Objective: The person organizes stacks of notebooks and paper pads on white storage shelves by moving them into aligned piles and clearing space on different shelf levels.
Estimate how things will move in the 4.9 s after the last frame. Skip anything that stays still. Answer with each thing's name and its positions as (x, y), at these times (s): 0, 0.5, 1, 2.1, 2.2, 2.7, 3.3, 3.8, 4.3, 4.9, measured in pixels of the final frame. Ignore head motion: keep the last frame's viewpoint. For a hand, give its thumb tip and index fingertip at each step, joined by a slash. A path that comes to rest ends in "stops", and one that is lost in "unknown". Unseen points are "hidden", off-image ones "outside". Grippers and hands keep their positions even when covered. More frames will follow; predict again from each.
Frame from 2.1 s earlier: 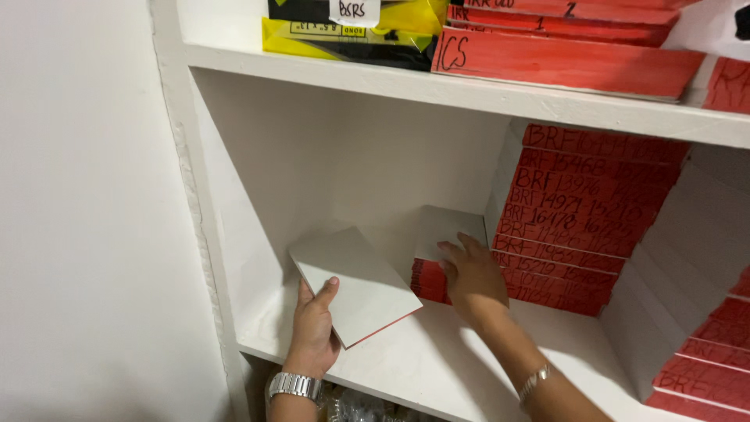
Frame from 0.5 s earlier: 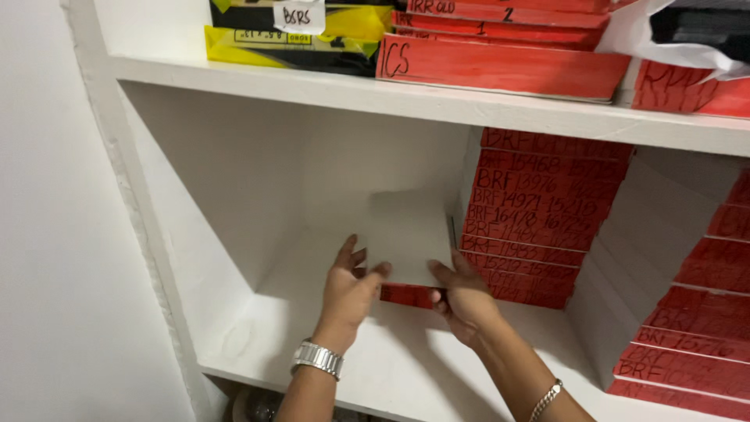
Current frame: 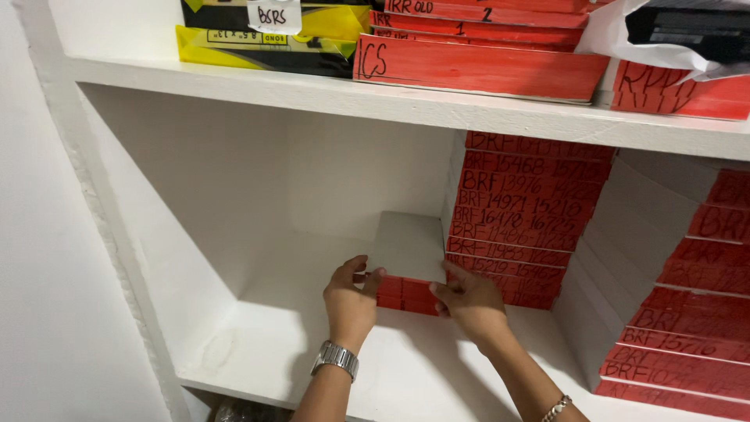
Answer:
left hand: (381, 276)/(369, 265) (384, 268)/(374, 264) (358, 264)/(374, 264) (380, 281)/(368, 259) (376, 282)/(368, 260) (394, 272)/(386, 259) (417, 297)/(404, 260) outside outside outside
right hand: (435, 292)/(445, 268) (438, 282)/(442, 270) (432, 306)/(444, 277) (443, 289)/(451, 269) (442, 287)/(450, 271) (463, 283)/(466, 274) (503, 388)/(497, 377) outside outside outside

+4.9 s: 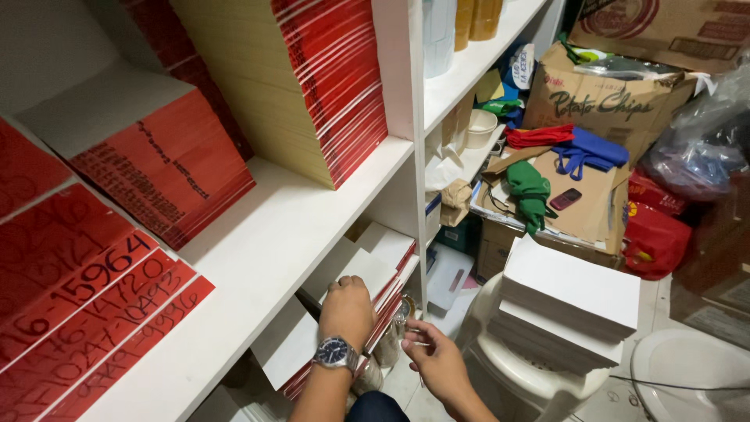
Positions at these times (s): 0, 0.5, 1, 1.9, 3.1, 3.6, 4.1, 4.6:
white notebook with red spine: (349, 270) (349, 270) (353, 277) (397, 359) hidden hidden hidden hidden
left hand: (368, 311)/(355, 295) (363, 310)/(351, 290) (375, 322)/(363, 299) (330, 410)/(329, 367) unknown
right hand: (406, 348)/(406, 330) (406, 351)/(405, 334) (420, 333)/(410, 325) (428, 387)/(416, 354) unknown

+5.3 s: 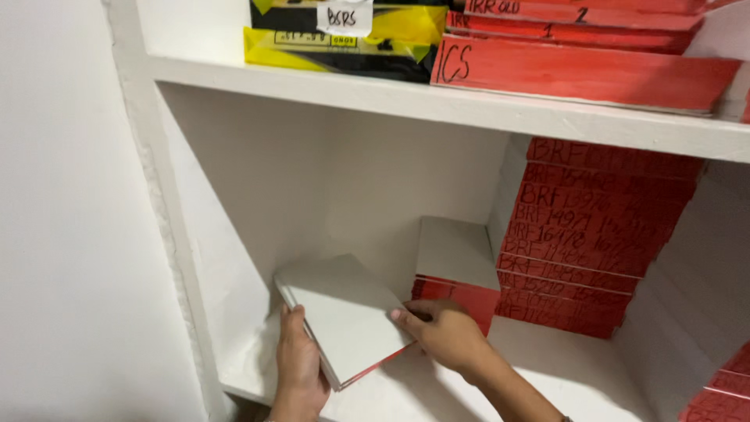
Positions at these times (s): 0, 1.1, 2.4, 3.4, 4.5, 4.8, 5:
white notebook with red spine: (348, 319) (397, 259) (462, 249) (463, 248) (471, 253) stops
white notebook with red spine: hidden (336, 325) (353, 321) (352, 321) (359, 317) (358, 316) (391, 267)
white notebook with red spine: hidden hidden hidden hidden hidden (292, 286) (339, 329)
left hand: (302, 317)/(314, 307) (309, 311)/(290, 303) (316, 309)/(297, 300) (313, 310)/(293, 304) (326, 312)/(294, 297) (320, 311)/(299, 289) (321, 315)/(295, 289)
right hand: (398, 320)/(399, 324) (431, 292)/(432, 272) (430, 284)/(415, 268) (427, 282)/(418, 265) (399, 328)/(413, 325) (397, 325)/(393, 300) (427, 293)/(427, 273)

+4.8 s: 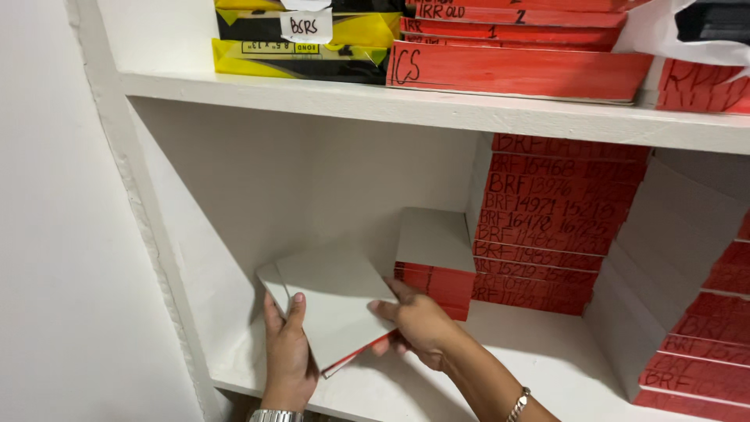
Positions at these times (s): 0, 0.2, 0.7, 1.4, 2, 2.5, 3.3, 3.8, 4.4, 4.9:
white notebook with red spine: (336, 305) (366, 257) (431, 238) (432, 233) (437, 235) hidden hidden hidden hidden hidden
white notebook with red spine: (274, 281) (321, 319) (329, 308) (329, 309) (339, 303) (422, 249) (435, 239) stops
left hand: (301, 303)/(281, 284) (301, 306)/(277, 284) (302, 305)/(271, 291) (303, 304)/(275, 285) (309, 294)/(286, 286) (409, 230)/(383, 231) (419, 268)/(399, 243) (406, 263)/(396, 242) (372, 256)/(380, 254) (375, 259)/(419, 258)
right hand: (374, 311)/(371, 289) (402, 279)/(402, 262) (449, 270)/(501, 245) (444, 274)/(438, 258) (457, 304)/(472, 266) (470, 310)/(478, 273) (456, 313)/(484, 267) (442, 327)/(486, 266) (464, 311)/(500, 271) (456, 338)/(459, 280)

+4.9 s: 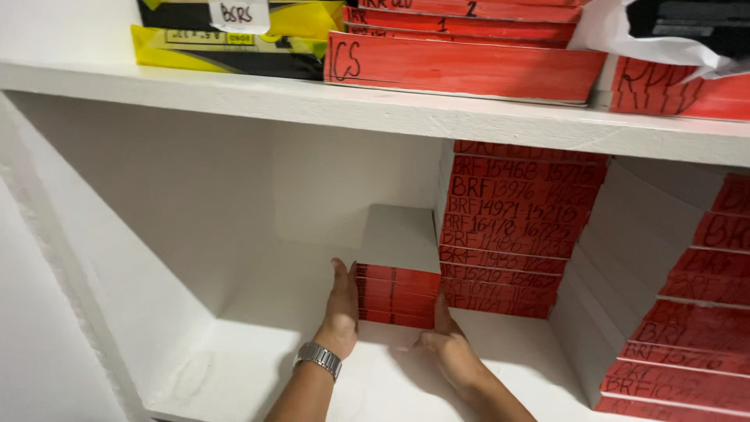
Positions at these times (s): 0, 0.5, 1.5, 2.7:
left hand: (331, 266)/(380, 264) (346, 267)/(352, 253) (411, 297)/(363, 253) outside
right hand: (414, 351)/(420, 287) (410, 349)/(455, 277) outside outside

